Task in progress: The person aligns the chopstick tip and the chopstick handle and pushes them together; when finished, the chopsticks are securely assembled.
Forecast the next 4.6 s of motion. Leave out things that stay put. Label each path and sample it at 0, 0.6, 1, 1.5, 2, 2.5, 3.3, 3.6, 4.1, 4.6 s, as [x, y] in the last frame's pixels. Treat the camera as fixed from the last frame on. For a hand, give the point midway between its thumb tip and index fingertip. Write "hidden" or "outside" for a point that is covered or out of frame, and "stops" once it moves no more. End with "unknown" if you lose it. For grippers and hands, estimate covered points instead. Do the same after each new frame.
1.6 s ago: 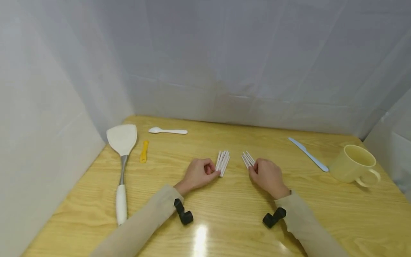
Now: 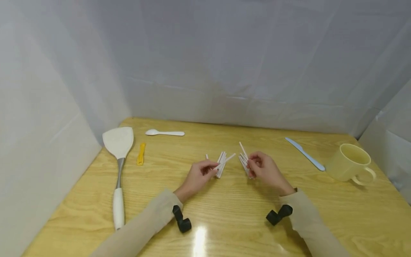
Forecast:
white chopstick handle: [226, 161] [227, 168] [229, 174] [231, 176] [232, 177] [233, 177] [230, 177] [232, 177] [235, 189] [235, 193]
white chopstick tip: [244, 151] [250, 153] [252, 154] [250, 154] [251, 154] [251, 155] [248, 158] [249, 154] [243, 156] [239, 160]
left hand: [213, 166] [215, 176] [219, 181] [220, 183] [221, 184] [222, 185] [220, 185] [222, 187] [230, 182] [234, 186]
right hand: [241, 159] [240, 159] [240, 156] [240, 156] [240, 157] [240, 158] [236, 162] [237, 160] [233, 160] [230, 163]

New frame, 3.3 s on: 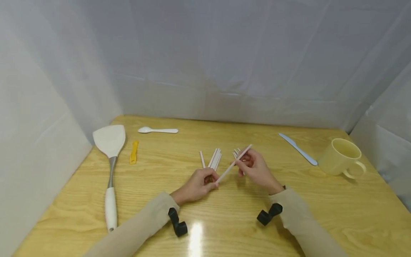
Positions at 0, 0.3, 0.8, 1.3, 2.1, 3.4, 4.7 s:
white chopstick handle: [224, 173] [226, 174] [228, 185] [229, 190] [199, 176] [165, 172] [164, 172]
white chopstick tip: [242, 154] [243, 151] [237, 153] [232, 157] [204, 147] [167, 151] [167, 151]
left hand: [214, 183] [216, 184] [224, 179] [228, 183] [198, 171] [164, 166] [199, 161]
right hand: [230, 159] [231, 157] [227, 157] [224, 160] [232, 162] [238, 162] [239, 165]

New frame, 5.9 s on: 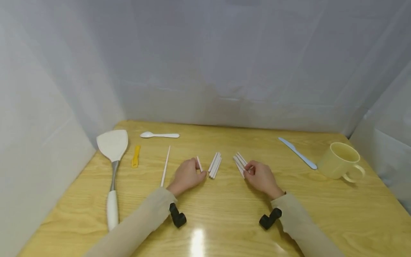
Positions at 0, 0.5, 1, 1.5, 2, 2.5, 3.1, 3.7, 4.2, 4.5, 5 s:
white chopstick handle: [200, 166] [203, 165] [205, 159] [210, 159] [227, 175] [231, 179] [232, 180] [230, 179] [233, 186] [234, 188] [234, 192]
white chopstick tip: [243, 161] [249, 156] [255, 155] [251, 151] [247, 151] [246, 151] [243, 153] [243, 154] [238, 156] [238, 157] [235, 160]
left hand: [197, 170] [195, 172] [196, 163] [206, 164] [222, 180] [226, 184] [226, 185] [223, 185] [228, 190] [229, 184] [231, 185]
right hand: [238, 169] [242, 163] [243, 160] [238, 156] [237, 153] [235, 154] [234, 158] [232, 161] [231, 162] [230, 163] [227, 166]

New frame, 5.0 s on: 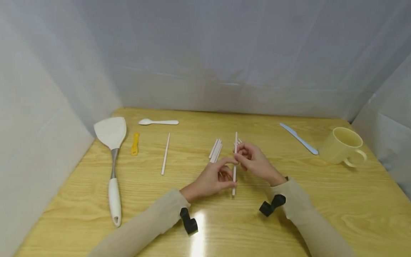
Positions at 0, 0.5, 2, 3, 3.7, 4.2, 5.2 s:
white chopstick handle: [234, 180] [221, 178] [184, 168] [165, 163] stops
white chopstick tip: [236, 148] [223, 148] [186, 146] [169, 143] stops
white chopstick tip: hidden hidden [245, 148] [245, 148] [243, 145] [242, 141] [256, 138]
left hand: [232, 173] [219, 171] [180, 164] [164, 159] [181, 155] [203, 157] [205, 158]
right hand: [228, 154] [234, 151] [243, 153] [245, 153] [242, 150] [241, 148] [247, 146]

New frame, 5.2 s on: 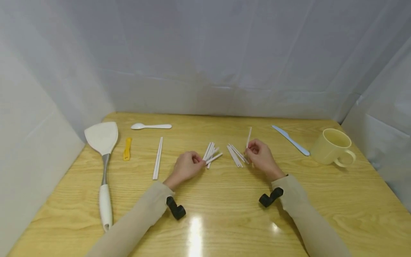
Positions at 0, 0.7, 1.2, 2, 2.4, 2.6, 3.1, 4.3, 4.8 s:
white chopstick handle: [213, 154] [220, 155] [227, 164] [228, 166] [228, 167] [228, 166] [226, 169] [231, 181] [220, 177]
white chopstick tip: [249, 140] [247, 140] [247, 139] [244, 141] [244, 142] [244, 142] [240, 144] [234, 148] [221, 145]
left hand: [198, 161] [209, 161] [215, 171] [217, 177] [217, 176] [217, 176] [217, 179] [229, 173] [218, 169]
right hand: [240, 149] [237, 144] [234, 143] [233, 145] [233, 147] [232, 148] [229, 151] [225, 153] [230, 149]

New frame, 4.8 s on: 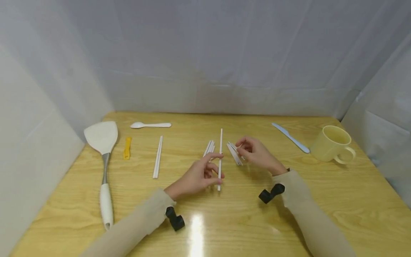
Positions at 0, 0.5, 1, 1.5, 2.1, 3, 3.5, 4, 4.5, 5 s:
white chopstick handle: [220, 175] [195, 164] [190, 169] [184, 169] [173, 168] [168, 165] stops
white chopstick tip: [221, 143] [193, 136] [186, 149] [181, 148] [173, 147] [170, 145] stops
white chopstick tip: hidden hidden hidden [236, 149] [237, 150] [239, 146] [243, 143] stops
left hand: [218, 167] [193, 159] [189, 166] [181, 165] [172, 164] [177, 155] [198, 161] [203, 162] [204, 162] [207, 167]
right hand: [230, 148] [236, 147] [236, 148] [235, 154] [236, 155] [235, 152] [237, 150] [236, 150] [235, 150] [233, 147]

